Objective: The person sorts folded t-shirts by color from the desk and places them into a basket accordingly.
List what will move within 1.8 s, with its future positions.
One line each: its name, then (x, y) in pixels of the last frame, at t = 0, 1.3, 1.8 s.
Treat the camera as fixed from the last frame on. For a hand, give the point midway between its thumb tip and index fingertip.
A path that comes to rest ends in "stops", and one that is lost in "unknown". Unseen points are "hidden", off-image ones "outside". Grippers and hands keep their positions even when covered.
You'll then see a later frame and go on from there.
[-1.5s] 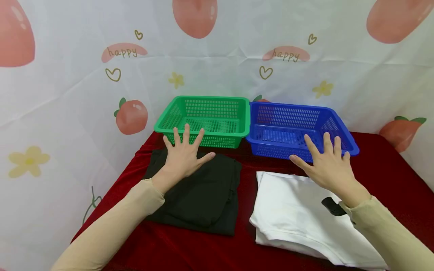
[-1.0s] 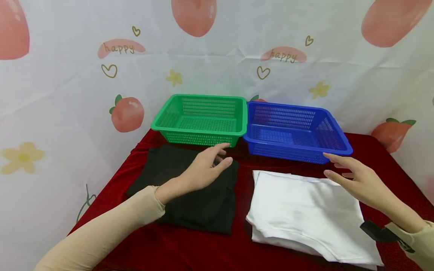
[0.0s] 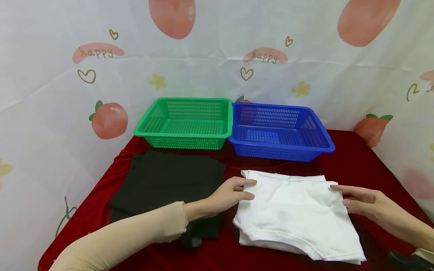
right hand: (338, 197) (332, 206) unknown

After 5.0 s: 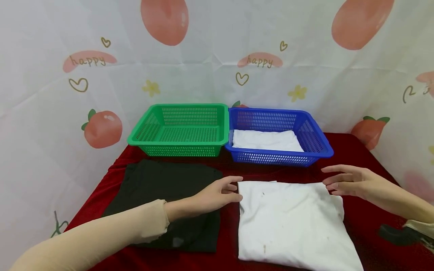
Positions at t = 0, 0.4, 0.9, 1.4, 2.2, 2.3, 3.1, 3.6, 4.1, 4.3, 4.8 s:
folded white t-shirt with stains: (293, 222) (293, 222) (293, 222) (294, 224) (295, 223) (295, 223) (290, 212) (285, 198) (283, 171) (282, 154) (275, 121)
left hand: (242, 188) (246, 195) (248, 195) (252, 195) (254, 199) (254, 199) (249, 190) (242, 177) (237, 153) (234, 138) (232, 105)
right hand: (329, 178) (343, 196) (342, 202) (335, 202) (327, 210) (328, 210) (326, 197) (322, 181) (325, 155) (326, 138) (316, 110)

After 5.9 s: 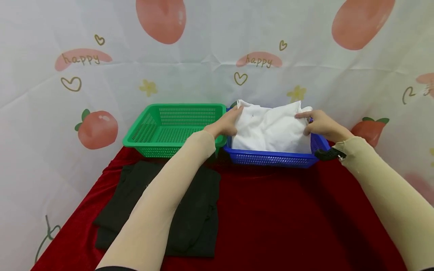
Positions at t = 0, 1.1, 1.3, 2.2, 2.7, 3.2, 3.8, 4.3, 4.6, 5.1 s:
folded white t-shirt with stains: (271, 130) (264, 138) stops
left hand: (236, 118) (215, 152) (186, 164) (120, 180) (127, 184) (128, 184) (127, 184) (128, 187) (128, 190) (129, 186)
right hand: (300, 126) (275, 155) (244, 176) (211, 199) (204, 203) (194, 202) (202, 205) (200, 203) (199, 201) (185, 203)

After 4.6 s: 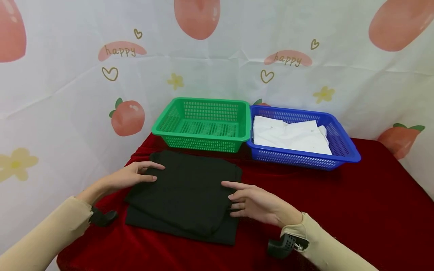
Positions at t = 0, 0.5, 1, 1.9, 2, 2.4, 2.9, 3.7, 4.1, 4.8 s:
folded black t-shirt: (188, 190) (187, 191) (194, 186) (199, 187) (199, 187) (202, 178) (202, 132) (206, 109) (207, 114) (207, 125)
left hand: (157, 175) (158, 171) (162, 176) (171, 176) (173, 175) (170, 166) (170, 120) (177, 99) (180, 105) (180, 129)
right hand: (223, 191) (210, 192) (223, 182) (229, 186) (229, 186) (234, 176) (237, 132) (236, 112) (233, 118) (240, 135)

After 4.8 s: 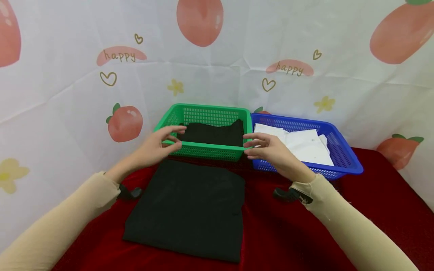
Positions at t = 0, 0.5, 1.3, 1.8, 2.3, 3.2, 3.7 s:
folded black t-shirt: (189, 209) (189, 209) (189, 209) (189, 208) (188, 209) (195, 177) (205, 136)
left hand: (181, 136) (166, 178) (152, 183) (156, 188) (157, 185) (157, 151) (168, 114)
right hand: (243, 144) (248, 183) (235, 198) (226, 197) (221, 198) (238, 161) (245, 124)

